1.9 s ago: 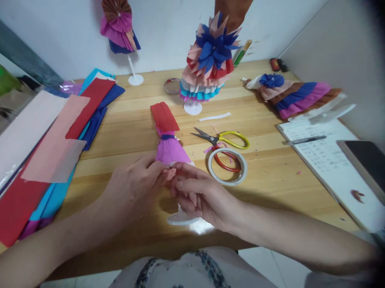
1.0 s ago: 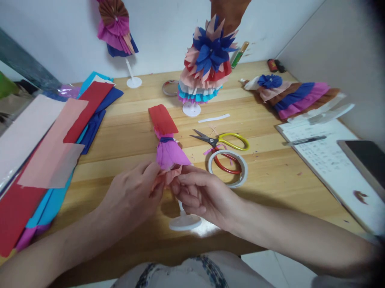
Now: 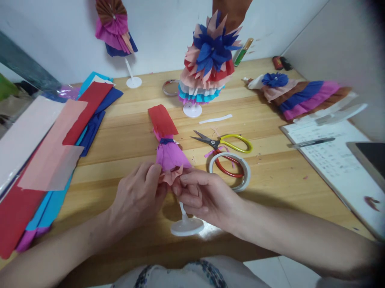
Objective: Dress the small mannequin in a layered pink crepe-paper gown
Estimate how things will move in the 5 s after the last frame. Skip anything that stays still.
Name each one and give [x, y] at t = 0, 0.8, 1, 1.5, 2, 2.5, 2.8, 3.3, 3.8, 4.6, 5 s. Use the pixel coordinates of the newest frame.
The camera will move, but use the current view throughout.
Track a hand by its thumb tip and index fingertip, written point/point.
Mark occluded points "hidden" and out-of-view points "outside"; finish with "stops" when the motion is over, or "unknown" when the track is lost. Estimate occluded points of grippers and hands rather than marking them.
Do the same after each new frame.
left hand: [157, 177]/[160, 180] [163, 174]/[163, 174] [162, 172]/[164, 172] [164, 171]/[163, 177] [162, 170]/[161, 176] [165, 169]/[162, 175] [162, 170]/[160, 177] [161, 168]/[159, 176] [157, 171]/[163, 167] [158, 171]/[157, 178] [161, 169]/[157, 178]
right hand: [179, 182]/[178, 182] [180, 180]/[178, 182] [180, 180]/[178, 181] [180, 191]/[177, 180] [181, 198]/[174, 183] [192, 187]/[180, 187] [179, 167]/[179, 173] [182, 164]/[177, 170] [183, 167]/[175, 167] [185, 173]/[174, 178] [181, 168]/[174, 172]

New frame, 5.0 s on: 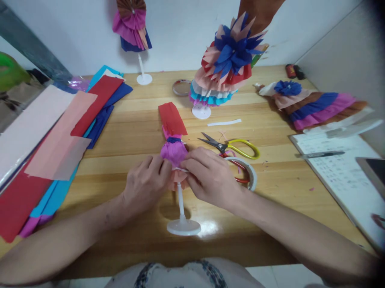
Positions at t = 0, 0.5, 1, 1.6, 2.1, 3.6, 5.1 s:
small mannequin in pink and red paper dress: [176, 160] [175, 160] [175, 161] [175, 160] [175, 158] [178, 152] [176, 162]
right hand: [189, 168]/[181, 171] [187, 164]/[182, 169] [180, 176]/[177, 178] [180, 181]/[180, 175] [179, 165]/[179, 171] [175, 163]/[177, 164] [190, 171]/[186, 176]

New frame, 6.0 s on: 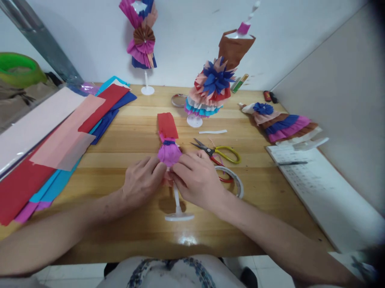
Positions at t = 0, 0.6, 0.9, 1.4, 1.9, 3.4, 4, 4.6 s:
white tape roll: [226, 185] [228, 190] [226, 205] [220, 200] stops
left hand: [160, 169]/[160, 176] [160, 168]/[156, 179] [164, 173]/[162, 180] [167, 182]/[167, 186] [166, 174]/[166, 177] [172, 180]/[174, 183] [170, 178]/[175, 181] [166, 177]/[171, 180]
right hand: [173, 168]/[175, 176] [179, 173]/[180, 179] [201, 153]/[202, 160] [193, 151]/[195, 160] [185, 169]/[180, 172] [185, 168]/[182, 173] [186, 170]/[183, 175] [181, 167]/[184, 176]

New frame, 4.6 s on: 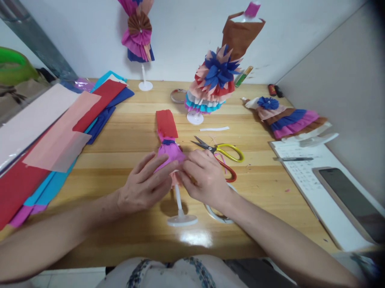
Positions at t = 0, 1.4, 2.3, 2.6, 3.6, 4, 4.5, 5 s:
left hand: [166, 178]/[171, 182] [168, 177]/[169, 179] [166, 174]/[164, 180] [164, 174]/[163, 179] [162, 174]/[158, 186] [163, 179]/[164, 184] [162, 179]/[163, 184] [162, 175]/[162, 182]
right hand: [181, 167]/[184, 177] [179, 172]/[176, 177] [177, 172]/[176, 178] [177, 173]/[176, 180] [176, 174]/[175, 180] [177, 171]/[177, 177] [179, 174]/[177, 181] [177, 173]/[178, 181]

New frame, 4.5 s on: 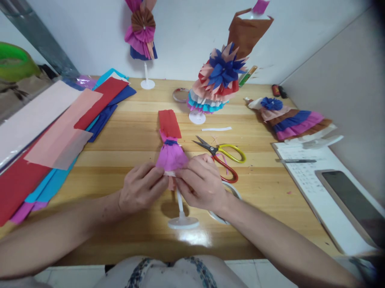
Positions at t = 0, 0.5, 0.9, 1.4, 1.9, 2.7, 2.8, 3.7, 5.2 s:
left hand: [164, 178]/[164, 184] [163, 174]/[163, 181] [162, 175]/[161, 184] [165, 177]/[165, 182] [170, 179]/[172, 181] [172, 179]/[172, 182] [172, 179]/[172, 182] [162, 172]/[164, 172] [164, 171]/[170, 172]
right hand: [181, 174]/[178, 180] [178, 172]/[179, 181] [181, 175]/[178, 180] [179, 171]/[177, 180] [179, 170]/[178, 180] [178, 167]/[176, 177] [178, 165]/[176, 175] [181, 174]/[178, 175] [183, 179]/[176, 180]

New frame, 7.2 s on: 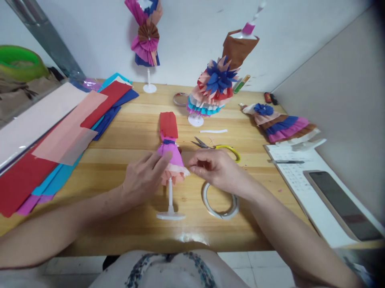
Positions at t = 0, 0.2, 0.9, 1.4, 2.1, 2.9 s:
left hand: [161, 166]/[172, 157] [167, 167]/[173, 159] [166, 167]/[170, 159] [159, 161]/[165, 162] [158, 158]/[165, 156] [162, 161]/[169, 158]
right hand: [191, 168]/[191, 172] [186, 170]/[184, 177] [187, 156]/[179, 160] [172, 178]/[176, 159] [179, 166]/[172, 158] [184, 163]/[173, 159]

